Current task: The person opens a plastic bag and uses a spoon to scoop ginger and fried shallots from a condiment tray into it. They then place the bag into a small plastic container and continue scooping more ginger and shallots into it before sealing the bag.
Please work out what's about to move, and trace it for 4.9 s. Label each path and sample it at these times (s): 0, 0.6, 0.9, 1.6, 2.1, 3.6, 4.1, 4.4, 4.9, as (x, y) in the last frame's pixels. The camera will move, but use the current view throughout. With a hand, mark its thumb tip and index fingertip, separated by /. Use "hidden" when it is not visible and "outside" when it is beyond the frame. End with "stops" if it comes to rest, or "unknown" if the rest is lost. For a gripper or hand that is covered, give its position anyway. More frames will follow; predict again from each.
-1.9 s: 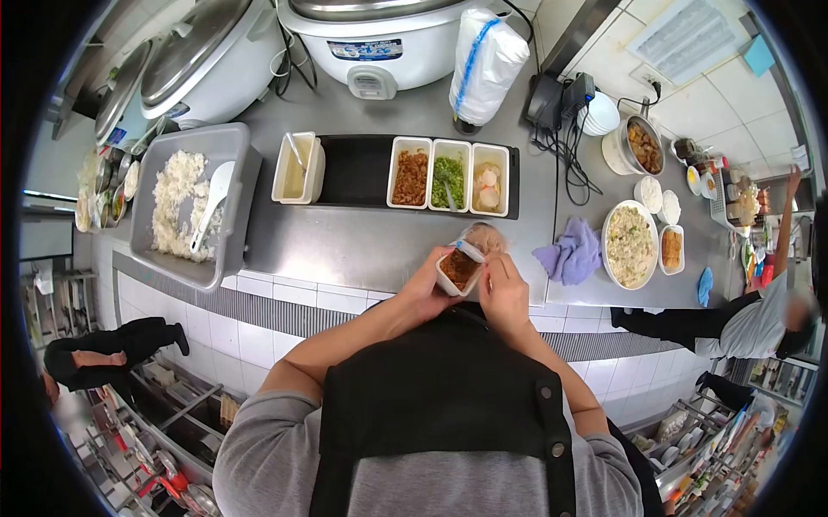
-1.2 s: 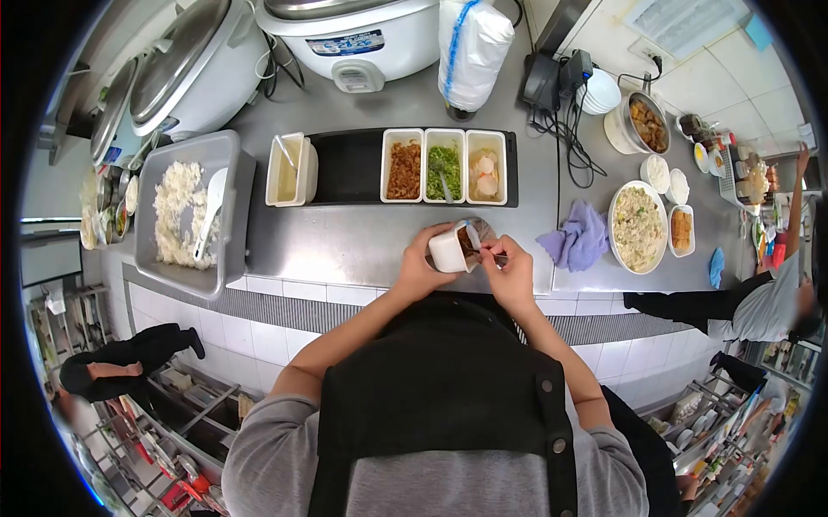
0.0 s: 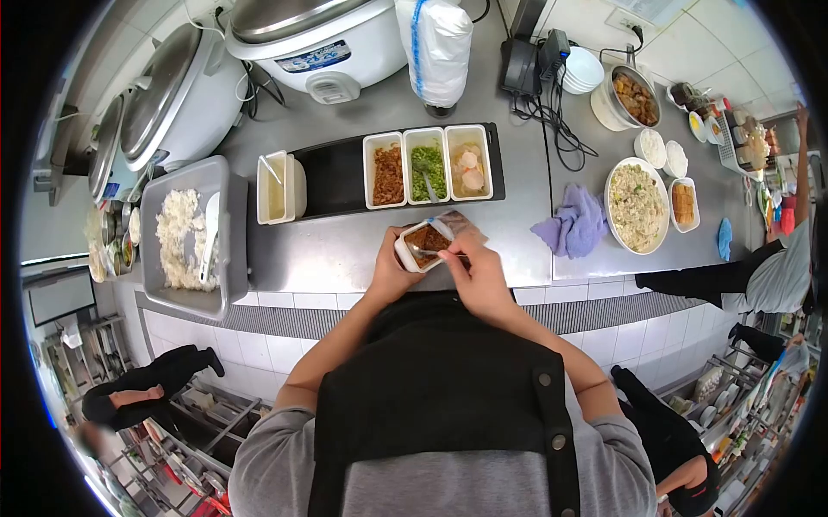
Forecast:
white rectangular condiment container: (423, 246) (431, 247) (436, 246) (435, 244) (438, 237) (425, 239) (423, 238) stops
small metal spoon: (430, 252) (438, 262) (455, 255) (455, 241) (465, 232) (457, 242) (454, 237) (456, 236) (444, 240)
left hand: (432, 266)/(416, 229) (443, 263)/(422, 227) (445, 263)/(423, 228) (436, 264)/(415, 225) (446, 260)/(427, 217) (431, 262)/(424, 216) (427, 258)/(420, 213) (419, 259)/(414, 215) (416, 256)/(414, 213)
right hand: (445, 253)/(451, 253) (444, 259)/(453, 259) (464, 237)/(470, 235) (467, 241)/(470, 237) (479, 229)/(485, 233) (473, 242)/(483, 239) (471, 235)/(476, 233) (476, 235)/(480, 233) (460, 234)/(463, 229)

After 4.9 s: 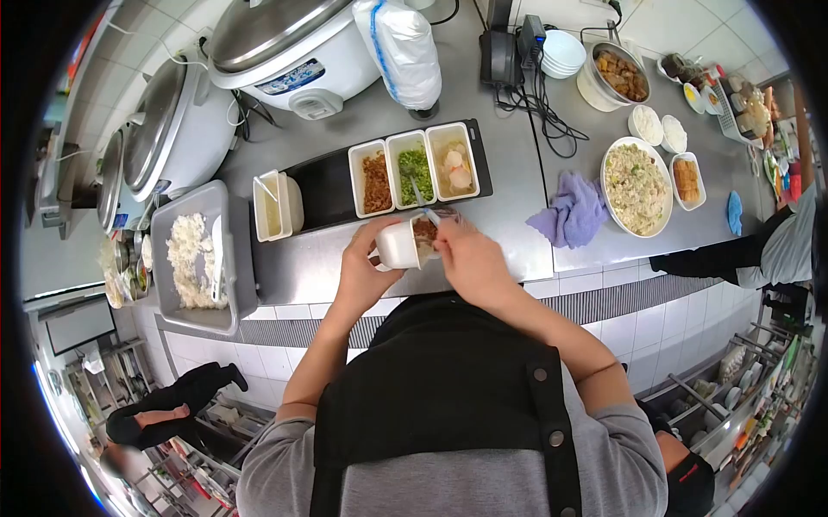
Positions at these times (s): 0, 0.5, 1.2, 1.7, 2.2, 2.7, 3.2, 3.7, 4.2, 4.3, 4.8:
white rectangular condiment container: (404, 243) (403, 243) (397, 246) (376, 249) (389, 248) (399, 245) (405, 249) (402, 248) (402, 250) (395, 250) (363, 229)
small metal spoon: (430, 242) (438, 231) (442, 229) (408, 246) (407, 247) (429, 236) (430, 238) (434, 247) (449, 242) (446, 242) (370, 227)
left hand: (405, 261)/(398, 218) (402, 261)/(396, 218) (393, 264)/(388, 222) (367, 272)/(354, 226) (371, 275)/(356, 229) (388, 268)/(383, 221) (393, 270)/(393, 224) (387, 268)/(390, 221) (383, 270)/(388, 225) (375, 272)/(372, 226) (350, 264)/(320, 227)
right hand: (445, 234)/(449, 230) (449, 225)/(454, 223) (449, 227)/(455, 225) (430, 239)/(438, 236) (410, 242)/(415, 240) (434, 232)/(440, 228) (432, 234)/(438, 230) (443, 249)/(443, 235) (451, 236)/(456, 229) (453, 238)/(455, 231) (364, 241)/(349, 209)

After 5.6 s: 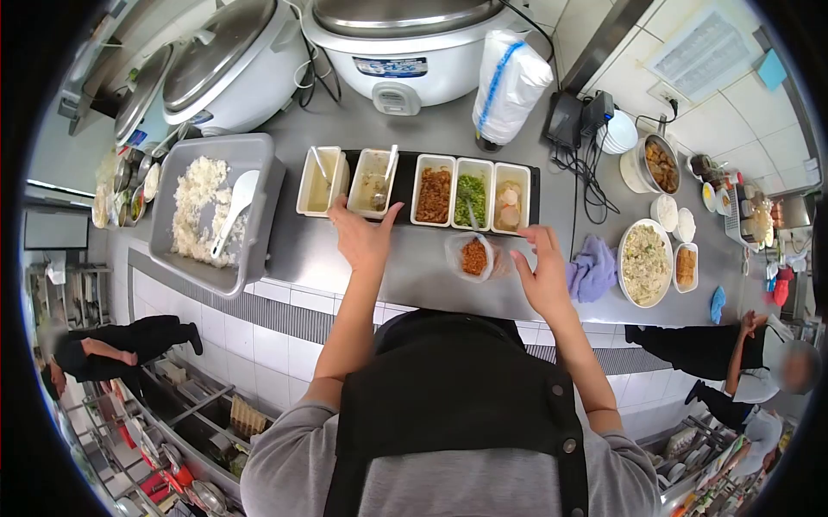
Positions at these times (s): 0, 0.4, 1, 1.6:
clear zip plastic bag: (474, 257) (474, 256) (483, 273) (476, 268)
left hand: (396, 202)/(340, 192) (441, 246)/(433, 236) (459, 257)/(462, 259) (456, 259)/(450, 249)
right hand: (515, 252)/(522, 230) (484, 269)/(495, 265) (515, 267)/(511, 270) (501, 268)/(504, 256)

